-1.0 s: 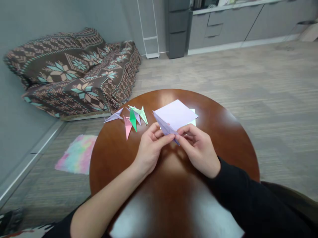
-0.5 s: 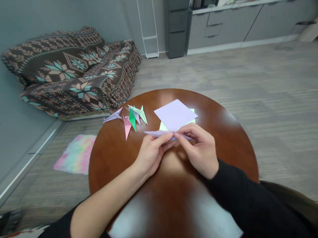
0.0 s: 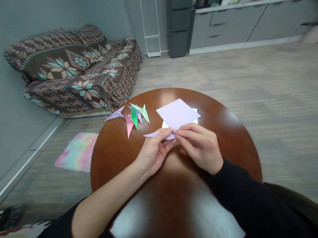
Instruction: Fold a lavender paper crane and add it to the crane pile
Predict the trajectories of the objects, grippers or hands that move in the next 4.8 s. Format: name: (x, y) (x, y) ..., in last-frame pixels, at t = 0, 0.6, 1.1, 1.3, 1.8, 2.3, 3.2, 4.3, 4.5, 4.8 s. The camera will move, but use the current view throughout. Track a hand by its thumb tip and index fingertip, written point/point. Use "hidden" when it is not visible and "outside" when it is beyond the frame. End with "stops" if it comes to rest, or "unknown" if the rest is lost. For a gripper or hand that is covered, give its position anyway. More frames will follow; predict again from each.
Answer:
folded lavender paper crane: (166, 136) (166, 134) (163, 135) (163, 135) (182, 135) (180, 144) (178, 149) stops
left hand: (172, 129)/(172, 130) (173, 131)/(171, 131) (175, 132)/(172, 131) (174, 132)/(171, 131) (166, 127)/(181, 128) (186, 138)/(184, 139) (186, 137)/(186, 139) (185, 137)/(181, 141) stops
right hand: (179, 136)/(172, 135) (178, 134)/(181, 133) (176, 133)/(177, 138) (175, 133)/(176, 141) (192, 125)/(193, 127) (186, 133)/(188, 136) (185, 133)/(185, 138) (181, 134)/(184, 139) stops

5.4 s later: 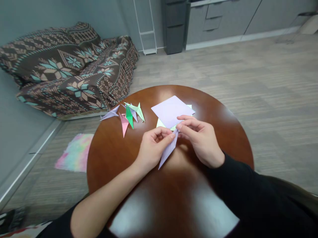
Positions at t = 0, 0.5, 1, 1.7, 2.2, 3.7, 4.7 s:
folded lavender paper crane: (170, 146) (174, 146) (173, 147) (173, 148) (169, 151) (164, 128) (158, 132)
left hand: (178, 135)/(175, 138) (178, 136)/(174, 137) (178, 134)/(175, 136) (179, 136)/(176, 138) (179, 137)/(176, 138) (174, 131)/(173, 131) (170, 131)/(166, 134)
right hand: (177, 125)/(180, 130) (175, 128)/(181, 126) (171, 133)/(174, 133) (170, 134)/(174, 135) (171, 130)/(175, 134) (175, 128)/(177, 134) (170, 136)/(171, 139)

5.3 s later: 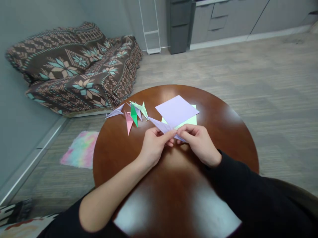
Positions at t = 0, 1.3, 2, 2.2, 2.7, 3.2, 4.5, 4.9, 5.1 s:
folded lavender paper crane: (165, 128) (166, 126) (181, 121) (181, 121) (179, 122) (188, 133) (149, 162) (159, 169) (160, 165)
left hand: (178, 131)/(174, 135) (176, 127)/(173, 130) (181, 132)/(177, 135) (183, 133)/(180, 140) (181, 133)/(177, 140) (184, 138)/(180, 142) (147, 155)/(143, 166) (164, 157)/(160, 162) (162, 154)/(161, 155)
right hand: (177, 134)/(177, 138) (175, 133)/(177, 137) (177, 130)/(184, 135) (177, 131)/(183, 136) (184, 126)/(182, 133) (191, 128)/(190, 132) (177, 158)/(177, 160) (163, 163)/(166, 164) (159, 161)/(166, 159)

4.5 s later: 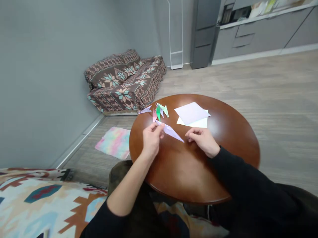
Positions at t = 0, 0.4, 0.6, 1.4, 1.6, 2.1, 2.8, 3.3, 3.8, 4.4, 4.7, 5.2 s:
folded lavender paper crane: (169, 131) (174, 138) (175, 136) (181, 129) (176, 134) (174, 130) (175, 127) (172, 128) (173, 129) (170, 128) stops
left hand: (169, 126)/(165, 133) (178, 131)/(175, 135) (177, 129)/(176, 132) (173, 137)/(172, 138) (171, 131)/(172, 134) (175, 131)/(173, 133) (173, 130)/(175, 130) (172, 129)/(170, 128) (176, 133)/(171, 132) (174, 130)/(174, 132) stops
right hand: (186, 135)/(186, 137) (177, 134)/(179, 137) (175, 131)/(179, 135) (181, 123)/(184, 127) (179, 124)/(181, 128) (171, 131)/(179, 132) (178, 130)/(176, 131) (178, 130)/(173, 128) (176, 132)/(177, 131) (178, 133)/(177, 133) stops

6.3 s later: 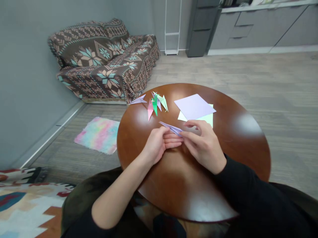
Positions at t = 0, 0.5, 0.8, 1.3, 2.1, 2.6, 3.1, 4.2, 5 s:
folded lavender paper crane: (174, 130) (173, 128) (179, 135) (179, 134) (181, 134) (184, 139) (181, 143) (169, 122) (164, 125)
left hand: (173, 128)/(180, 132) (179, 129)/(178, 133) (182, 135)/(182, 140) (181, 132)/(177, 131) (186, 138)/(183, 133) (188, 140)/(186, 138) (190, 140)/(188, 141) (175, 124)/(172, 120) (181, 128)/(176, 130)
right hand: (187, 137)/(180, 137) (183, 136)/(182, 135) (179, 138)/(183, 136) (178, 137)/(181, 137) (181, 134)/(189, 128) (182, 134)/(186, 136) (183, 134)/(189, 138) (183, 130)/(182, 133) (182, 135)/(184, 136)

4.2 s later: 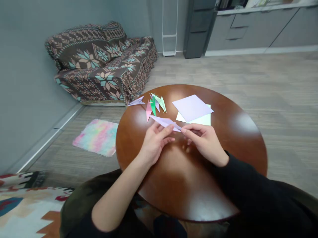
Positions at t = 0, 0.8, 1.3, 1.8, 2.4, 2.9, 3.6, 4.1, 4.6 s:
folded lavender paper crane: (167, 123) (162, 126) (164, 128) (162, 126) (188, 135) (178, 149) (177, 146) (177, 151) (180, 149)
left hand: (173, 125)/(170, 121) (178, 129)/(174, 131) (179, 131)/(175, 135) (175, 127)/(172, 128) (165, 124)/(184, 131) (186, 141)/(181, 143) (187, 139)/(180, 141) (187, 140)/(179, 144) (191, 142)/(185, 143)
right hand: (181, 131)/(180, 134) (179, 135)/(181, 137) (178, 138)/(180, 140) (177, 135)/(178, 137) (198, 120)/(201, 125) (182, 138)/(186, 139) (180, 134)/(183, 136) (184, 128)/(184, 130) (181, 134)/(189, 138)

